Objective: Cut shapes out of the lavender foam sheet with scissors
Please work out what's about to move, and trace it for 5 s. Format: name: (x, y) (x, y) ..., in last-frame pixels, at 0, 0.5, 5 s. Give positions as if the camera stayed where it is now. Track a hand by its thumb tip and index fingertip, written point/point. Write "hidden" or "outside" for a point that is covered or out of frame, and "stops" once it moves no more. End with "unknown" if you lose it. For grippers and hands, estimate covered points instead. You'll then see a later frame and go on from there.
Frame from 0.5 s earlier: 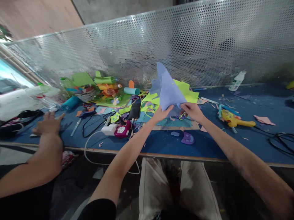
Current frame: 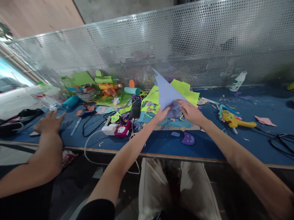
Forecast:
lavender foam sheet: (168, 95) (165, 93) (162, 94)

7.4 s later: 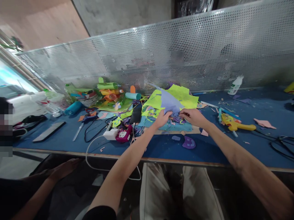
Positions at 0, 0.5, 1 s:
right hand: (179, 116)/(179, 117) (179, 116)/(180, 117) (182, 109)/(182, 116)

